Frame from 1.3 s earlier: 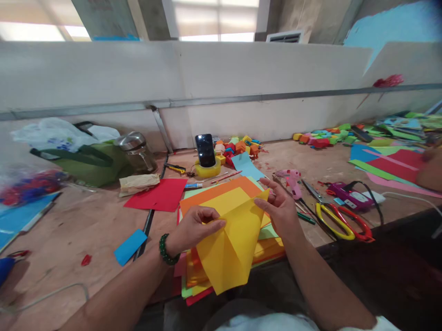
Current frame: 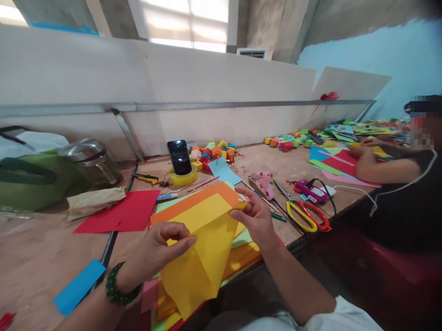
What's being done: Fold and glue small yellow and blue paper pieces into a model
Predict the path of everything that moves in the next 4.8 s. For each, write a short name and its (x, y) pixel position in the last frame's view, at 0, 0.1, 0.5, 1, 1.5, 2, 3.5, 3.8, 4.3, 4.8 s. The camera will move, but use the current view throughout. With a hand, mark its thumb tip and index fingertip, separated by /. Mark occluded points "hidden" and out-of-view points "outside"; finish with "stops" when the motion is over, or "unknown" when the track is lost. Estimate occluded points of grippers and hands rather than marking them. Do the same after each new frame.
creased yellow paper sheet: (198, 256) (198, 255) (197, 257) (197, 262) (195, 261) (196, 265) (200, 241) (198, 242) (196, 245) (204, 239)
left hand: (196, 236)/(182, 251) (195, 237)/(182, 252) (195, 236)/(178, 248) (195, 237)/(179, 246) (196, 237)/(179, 248) (195, 235)/(179, 249) (220, 284)/(198, 260) (211, 296)/(190, 272) (208, 290)/(191, 267) (203, 291)/(189, 272)
right hand: (230, 212)/(233, 190) (229, 211)/(232, 189) (234, 204)/(242, 187) (241, 203)/(245, 189) (240, 204)/(246, 189) (236, 204)/(241, 189) (204, 215)/(200, 202) (204, 215)/(200, 202) (198, 250)/(189, 210) (230, 222)/(225, 200)

